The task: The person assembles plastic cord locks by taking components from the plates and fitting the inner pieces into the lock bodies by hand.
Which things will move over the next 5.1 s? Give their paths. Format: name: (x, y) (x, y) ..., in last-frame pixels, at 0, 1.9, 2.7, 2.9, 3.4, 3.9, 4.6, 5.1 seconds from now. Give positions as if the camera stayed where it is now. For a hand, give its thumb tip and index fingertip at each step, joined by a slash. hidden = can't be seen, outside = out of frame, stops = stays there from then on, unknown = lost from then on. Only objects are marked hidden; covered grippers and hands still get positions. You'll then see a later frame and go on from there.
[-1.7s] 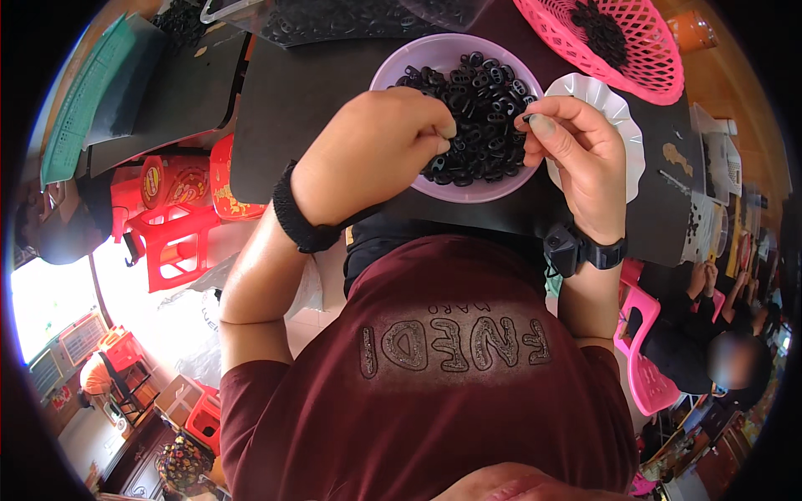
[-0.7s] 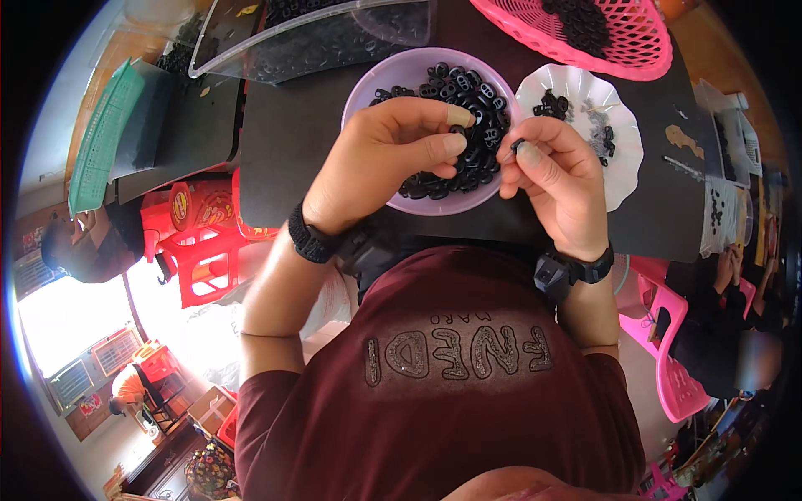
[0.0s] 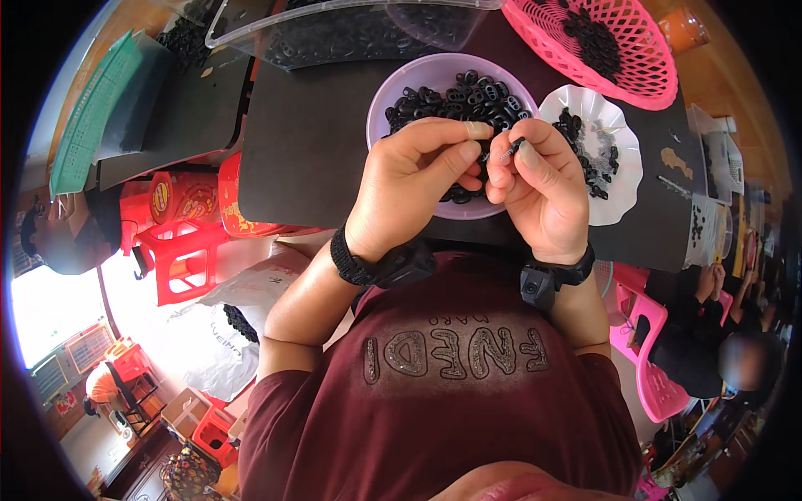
black oval cord lock body: (482, 148) (467, 152) (458, 148) (468, 154) (470, 168) stops
small black cord lock insert: (515, 147) (475, 139) (462, 149) (469, 153) (471, 166) (471, 164) stops
left hand: (473, 151)/(481, 127) (461, 172)/(446, 137) (454, 168)/(442, 142) (454, 170)/(440, 142) (455, 171)/(437, 144) (456, 174)/(434, 165) stops
right hand: (537, 146)/(516, 131) (488, 142)/(483, 131) (478, 162)/(470, 148) (481, 169)/(473, 141) (478, 189)/(467, 142) (479, 173)/(477, 151) (484, 152)/(480, 149) (482, 154)/(480, 151)

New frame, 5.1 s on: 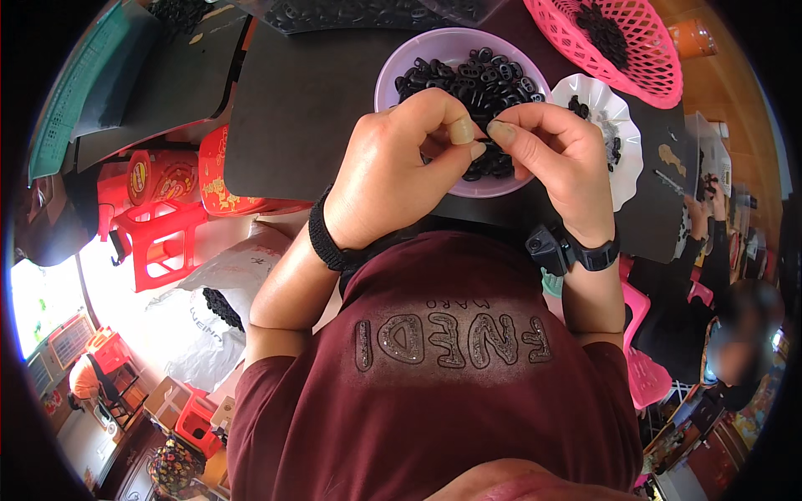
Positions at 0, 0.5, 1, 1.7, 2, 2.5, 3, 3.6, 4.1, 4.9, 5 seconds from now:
black oval cord lock body: (485, 139) (483, 131) (491, 139) (495, 145) (495, 152) (501, 156) (638, 63) hidden hidden hidden hidden
small black cord lock insert: (490, 135) (485, 130) (492, 138) (497, 144) (497, 152) (502, 156) (638, 63) hidden hidden hidden hidden
left hand: (469, 147)/(451, 139) (473, 142)/(452, 132) (473, 141)/(441, 127) (478, 146)/(441, 133) (478, 149)/(437, 135) (483, 150)/(441, 138) (458, 128)/(439, 117) (460, 128)/(443, 116) (462, 127)/(443, 122) (446, 117)/(433, 106) (449, 112)/(437, 102)
right hand: (500, 131)/(495, 128) (491, 146)/(488, 118) (486, 159)/(490, 114) (491, 166)/(499, 121) (490, 168)/(498, 133) (493, 168)/(499, 140) (633, 73)/(638, 47) (517, 68)/(512, 64) (496, 60)/(493, 57) (492, 154)/(495, 136) (497, 151)/(502, 133)

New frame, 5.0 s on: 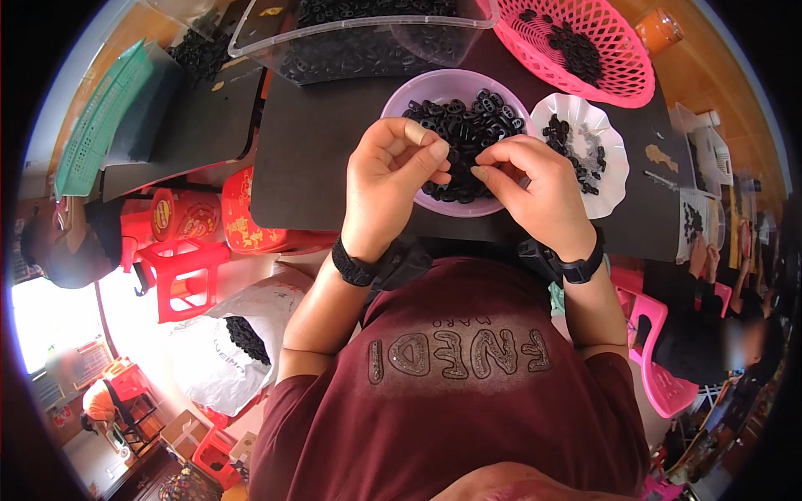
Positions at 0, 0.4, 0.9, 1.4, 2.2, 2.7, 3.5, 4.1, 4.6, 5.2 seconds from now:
small black cord lock insert: hidden hidden hidden hidden (561, 148) (473, 159) (476, 159) (468, 155) (474, 137) (487, 147)
left hand: (440, 145)/(429, 137) (456, 160)/(445, 148) (452, 162)/(443, 150) (450, 167)/(441, 157) (467, 156)/(458, 148) (462, 157)/(452, 145) (464, 150)/(451, 141) (459, 148)/(446, 146) (455, 135)/(439, 135) (461, 141)/(441, 130)
right hand: (486, 174)/(488, 158) (487, 178)/(491, 167) (605, 157)/(603, 153) (593, 147)/(593, 150) (572, 153)/(562, 139) (485, 160)/(479, 152) (493, 150)/(477, 144) (478, 151)/(467, 146) (483, 146)/(475, 124) (501, 142)/(490, 134)

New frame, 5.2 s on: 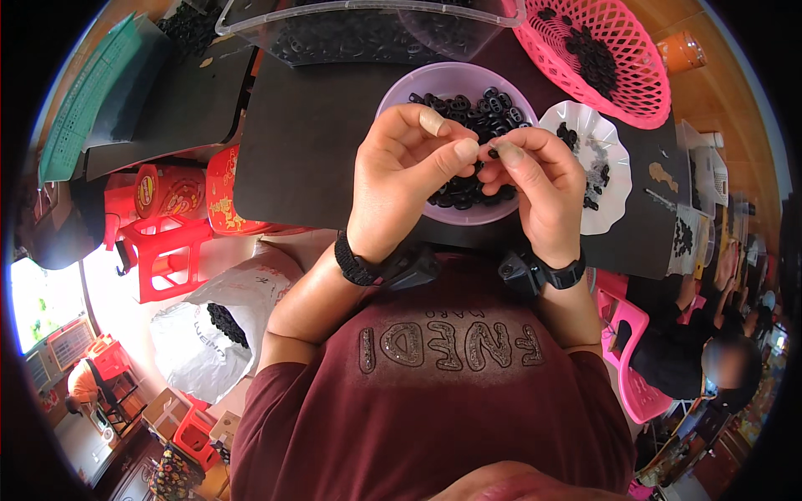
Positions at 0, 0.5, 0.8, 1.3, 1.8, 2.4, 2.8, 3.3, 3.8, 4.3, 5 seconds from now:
small black cord lock insert: (494, 153) (479, 159) (474, 156) (475, 151) (481, 153) (477, 152) (482, 156) (483, 157) (478, 159) (482, 147) (484, 153)
left hand: (466, 145)/(446, 130) (468, 160)/(450, 145) (461, 157)/(446, 147) (461, 155)/(443, 151) (462, 155)/(443, 147) (461, 156)/(441, 150) (463, 159)/(442, 148) (468, 166)/(449, 153) (464, 168)/(448, 154) (469, 158)/(449, 143) (477, 165)/(456, 136)
right hand: (510, 150)/(498, 140) (493, 159)/(482, 149) (488, 153)/(477, 141) (486, 161)/(476, 143) (493, 165)/(482, 138) (483, 168)/(478, 140) (496, 162)/(485, 142) (497, 165)/(488, 147) (492, 168)/(480, 150) (491, 155)/(484, 137) (498, 155)/(489, 128)

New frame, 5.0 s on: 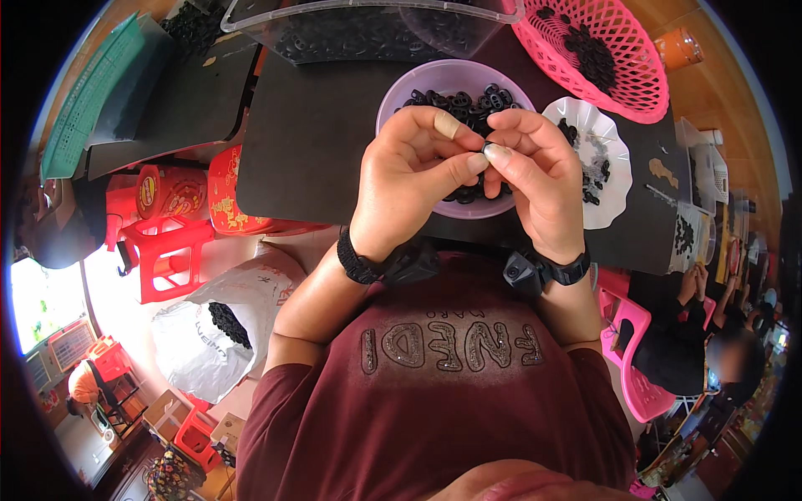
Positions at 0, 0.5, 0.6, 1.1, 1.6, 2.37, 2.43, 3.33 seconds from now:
small black cord lock insert: (486, 147) (475, 152) (473, 152) (486, 153) (484, 160) (480, 142) (480, 135) (521, 111)
left hand: (479, 159)/(459, 131) (472, 165)/(460, 135) (470, 163)/(461, 137) (469, 166)/(464, 140) (470, 159)/(465, 132) (465, 140)/(460, 126) (463, 133)/(459, 123) unknown
right hand: (499, 148)/(491, 123) (495, 154)/(486, 133) (494, 154)/(484, 134) (491, 157)/(492, 139) (486, 169)/(483, 141) (490, 160)/(489, 130) (490, 158)/(490, 129) (532, 134)/(568, 127)

